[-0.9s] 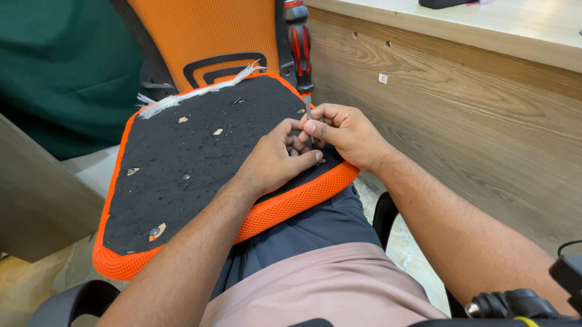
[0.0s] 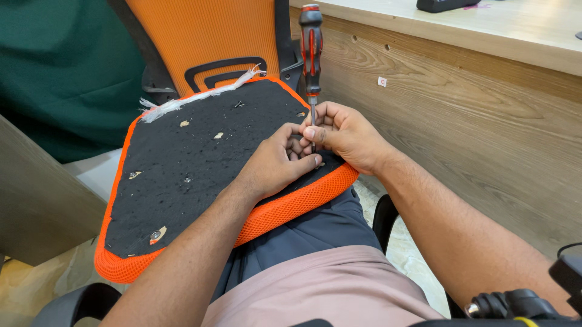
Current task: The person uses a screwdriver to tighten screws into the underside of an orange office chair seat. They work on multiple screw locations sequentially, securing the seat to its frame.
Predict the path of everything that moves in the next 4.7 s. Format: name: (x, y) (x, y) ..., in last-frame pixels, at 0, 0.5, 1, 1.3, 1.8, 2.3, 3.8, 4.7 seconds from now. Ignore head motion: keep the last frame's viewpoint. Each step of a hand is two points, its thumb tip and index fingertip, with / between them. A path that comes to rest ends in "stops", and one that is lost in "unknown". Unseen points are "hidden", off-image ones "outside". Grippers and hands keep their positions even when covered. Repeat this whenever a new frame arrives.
red and black screwdriver: (312, 73) (310, 72) (307, 71) (315, 69) (313, 72) (307, 71) (306, 75) (285, 80)
left hand: (321, 160)/(309, 136) (319, 158)/(309, 134) (322, 157)/(307, 135) (323, 157)/(309, 136) (324, 158)/(308, 137) (314, 158)/(300, 137) (316, 168)/(300, 141) (315, 169)/(298, 146)
right hand: (306, 129)/(305, 125) (312, 121)/(304, 116) (315, 116)/(301, 114) (312, 122)/(309, 116) (314, 119)/(306, 121) (304, 121)/(294, 115) (301, 127)/(294, 120) (302, 125)/(290, 124)

